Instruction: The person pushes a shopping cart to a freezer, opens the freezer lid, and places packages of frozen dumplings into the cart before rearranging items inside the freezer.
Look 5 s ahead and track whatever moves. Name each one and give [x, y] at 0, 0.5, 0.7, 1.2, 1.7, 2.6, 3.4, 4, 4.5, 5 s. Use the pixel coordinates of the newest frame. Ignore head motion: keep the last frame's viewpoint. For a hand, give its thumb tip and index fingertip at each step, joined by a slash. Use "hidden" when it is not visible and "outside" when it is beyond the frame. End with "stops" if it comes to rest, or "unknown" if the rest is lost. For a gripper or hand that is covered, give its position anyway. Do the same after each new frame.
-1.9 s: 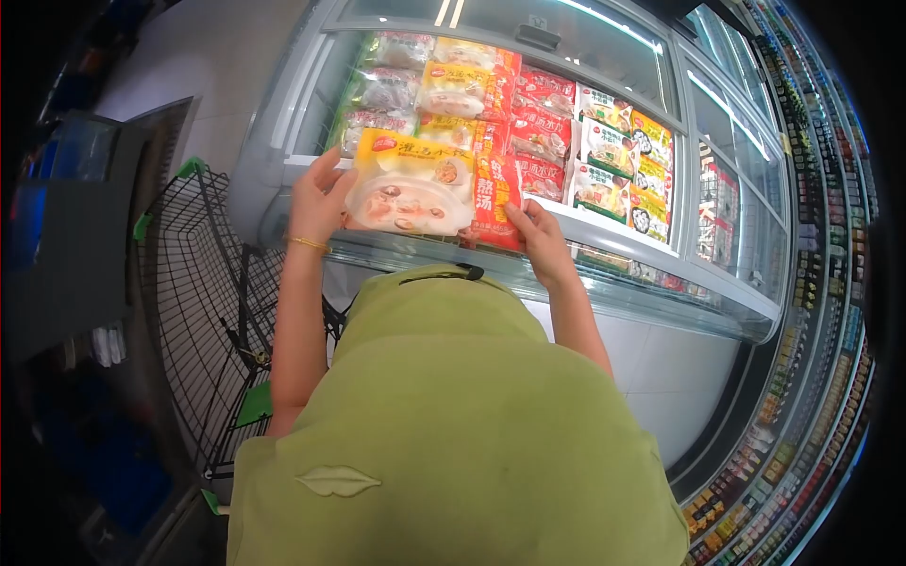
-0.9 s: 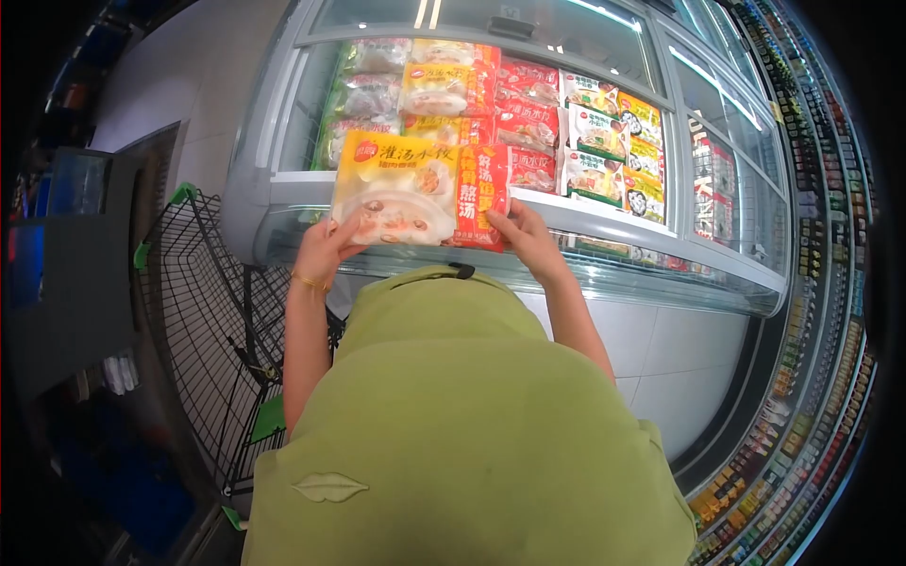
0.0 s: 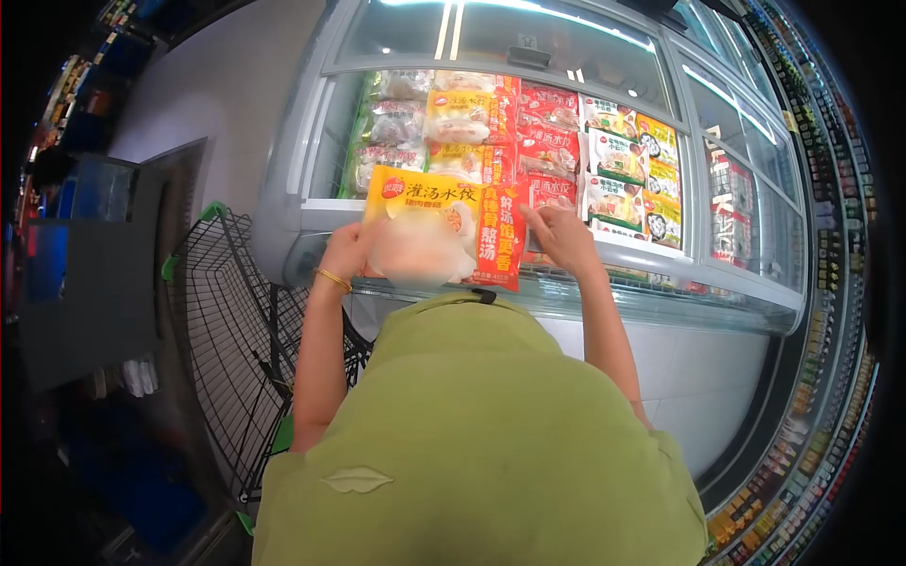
yellow and red dumpling bag: [442, 229] [453, 152] [465, 147] [468, 170] [466, 152] stops
yellow and red dumpling bag: [470, 117] [470, 117] [470, 117] [470, 117] [470, 117] [468, 133] [472, 105] [453, 244] [457, 246] [450, 247]
left hand: [385, 224]/[388, 234] [416, 140]/[417, 144] [433, 150]/[429, 155] [421, 168]/[415, 172] [431, 154]/[427, 130] [438, 121]/[426, 121] [407, 116]/[402, 125] [386, 248]/[391, 253] [381, 228]/[387, 233] [383, 192]/[383, 193]
right hand: [525, 214]/[543, 230] [515, 146]/[519, 154] [513, 140]/[517, 143] [508, 169]/[516, 174] [502, 155]/[503, 126] [511, 128]/[513, 127] [544, 122]/[537, 126] [526, 264]/[531, 260] [527, 239]/[522, 232] [538, 192]/[534, 198]

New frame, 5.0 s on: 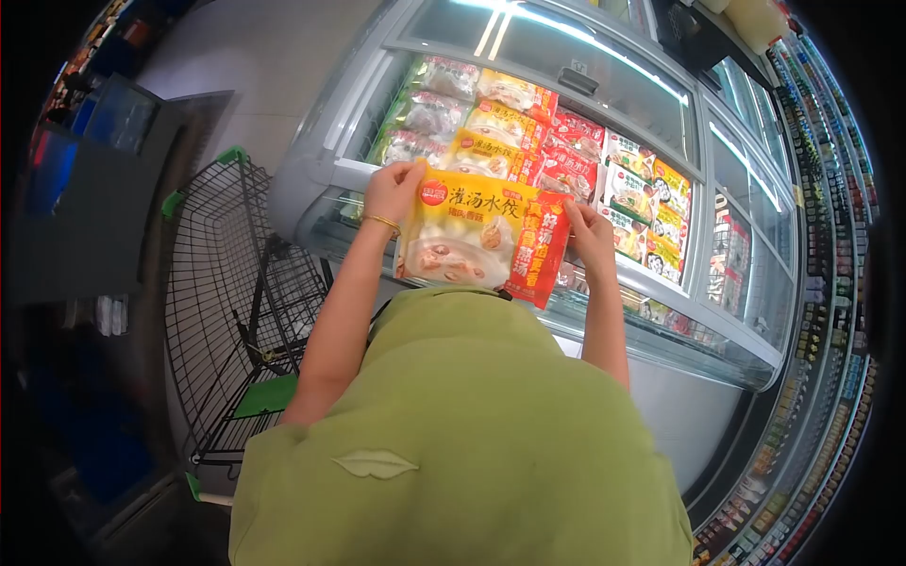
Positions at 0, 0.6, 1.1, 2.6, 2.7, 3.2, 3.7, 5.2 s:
yellow and red dumpling bag: [478, 235] [482, 229] [481, 230] [484, 219] [484, 218] [481, 219] [523, 127] [488, 165]
left hand: [425, 167]/[422, 170] [415, 158]/[417, 166] [416, 163]/[416, 169] [411, 212]/[405, 226] [410, 211]/[408, 224] [410, 201]/[416, 212] [542, 172]/[527, 171] [476, 169]/[489, 133]
right hand: [571, 202]/[564, 207] [575, 199]/[567, 203] [573, 195]/[569, 198] [557, 246]/[559, 258] [557, 246]/[558, 259] [551, 236]/[577, 211] [542, 166]/[497, 158] [518, 147]/[527, 114]

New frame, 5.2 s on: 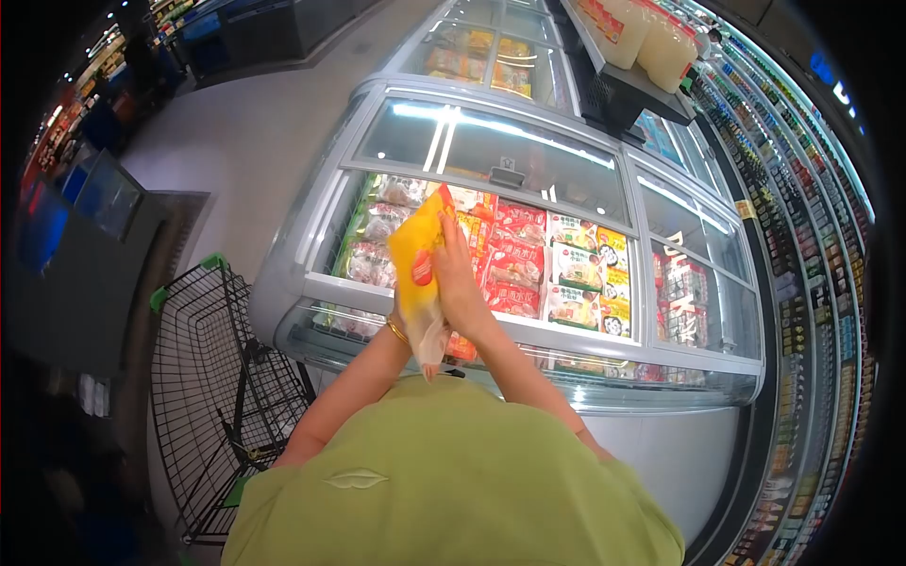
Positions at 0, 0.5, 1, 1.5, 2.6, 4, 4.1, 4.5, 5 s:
yellow and red dumpling bag: [444, 256] [444, 256] [444, 256] [444, 256] [444, 256] [442, 272] stops
yellow and red dumpling bag: [423, 269] [416, 288] [450, 284] [452, 228] [450, 210] [447, 217] stops
left hand: [413, 274]/[423, 243] [387, 282]/[429, 274] [400, 254]/[441, 258] [424, 227]/[434, 236] [423, 220]/[423, 221] [422, 244]/[417, 244] [419, 243]/[416, 245] [413, 247]/[409, 247] [414, 250]/[410, 248]
right hand: [440, 253]/[450, 223] [490, 246]/[496, 234] [519, 284]/[504, 285] [504, 242]/[496, 242] unknown

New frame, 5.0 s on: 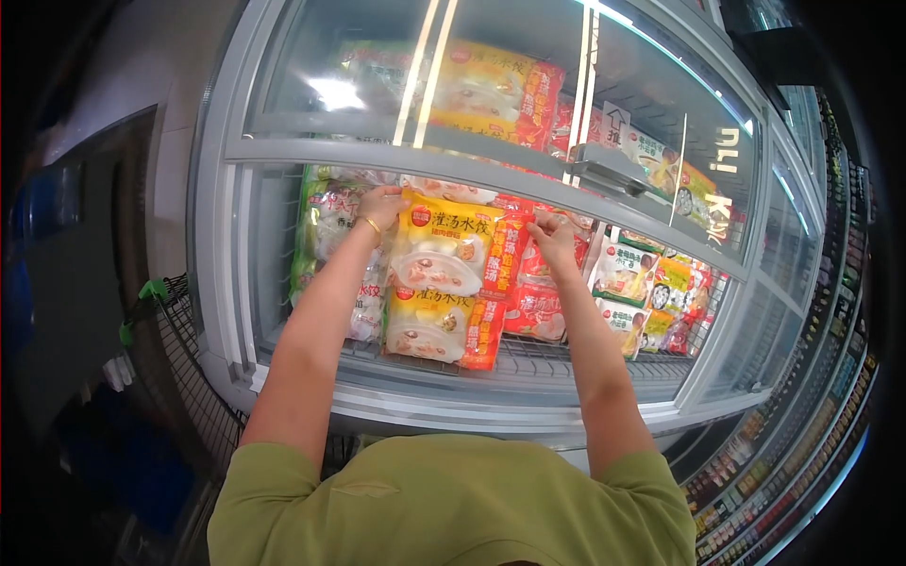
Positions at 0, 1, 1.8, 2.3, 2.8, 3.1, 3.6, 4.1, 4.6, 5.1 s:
left hand: [411, 200]/[404, 190] [490, 328]/[460, 328] unknown
right hand: [529, 226]/[533, 225] [554, 340]/[572, 347] [536, 447]/[544, 445] [535, 444]/[542, 443] [538, 442]/[544, 443] [539, 445]/[544, 445] [541, 443]/[547, 444] [541, 452]/[547, 455] [543, 446]/[549, 446] [616, 403]/[621, 393]

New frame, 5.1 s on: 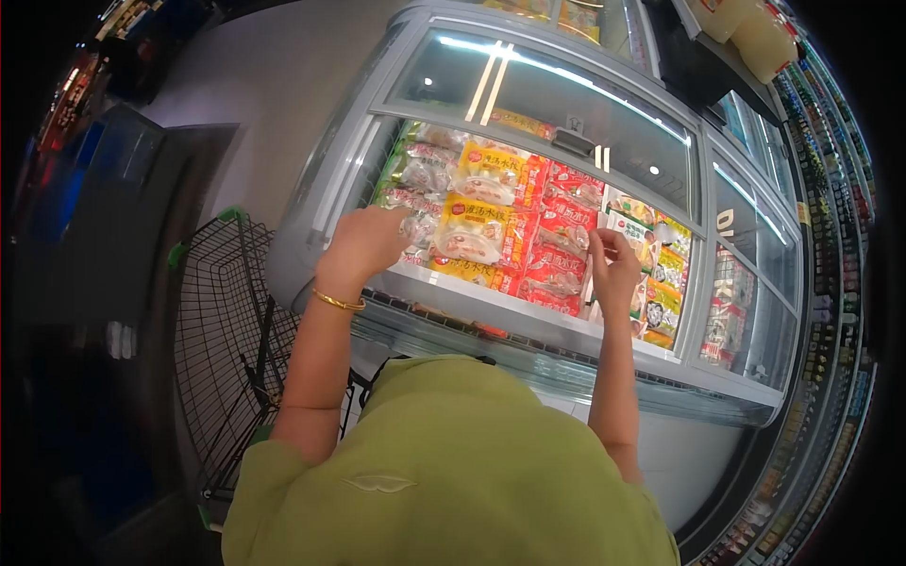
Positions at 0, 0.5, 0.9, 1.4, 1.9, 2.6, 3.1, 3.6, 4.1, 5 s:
yellow and red dumpling bag: hidden hidden hidden hidden hidden hidden hidden hidden [504, 179] [526, 180]
left hand: [404, 232]/[403, 219] [538, 455]/[578, 437] [524, 561]/[500, 560] outside/[318, 557] outside [325, 557]/[318, 541] [403, 408]/[400, 409] [472, 194]/[470, 185] [467, 135]/[457, 136] [494, 147]/[496, 152]
right hand: [596, 237]/[599, 234] [533, 268]/[536, 266] [532, 284]/[534, 283] [531, 285]/[534, 284] [530, 286]/[534, 285] [531, 286]/[535, 285] [532, 286]/[536, 286] [558, 214]/[558, 209] [550, 156]/[557, 159] [577, 178]/[570, 176]

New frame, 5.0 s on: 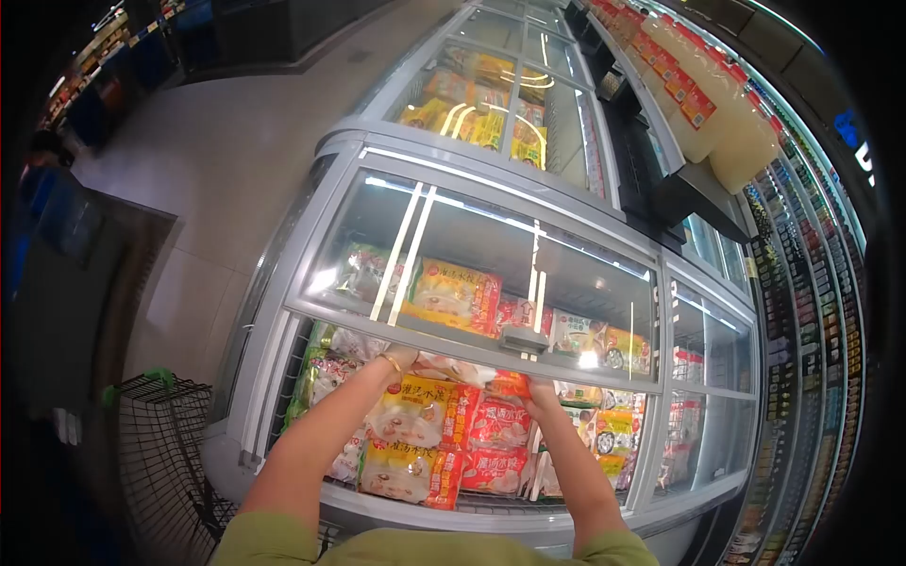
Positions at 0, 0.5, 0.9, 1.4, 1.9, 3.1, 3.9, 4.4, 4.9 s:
yellow and red dumpling bag: [467, 371] [438, 532] outside outside outside outside [175, 535] [244, 500] [230, 499]
left hand: [431, 340]/[433, 339] [385, 534]/[401, 514] outside outside outside outside [181, 544]/[183, 534] [268, 523]/[265, 521] [239, 511]/[245, 516]
right hand: [524, 360]/[516, 354] [549, 535]/[514, 512] outside/[477, 553] outside outside outside [161, 518]/[165, 514] [231, 478]/[235, 471] [201, 504]/[204, 500]

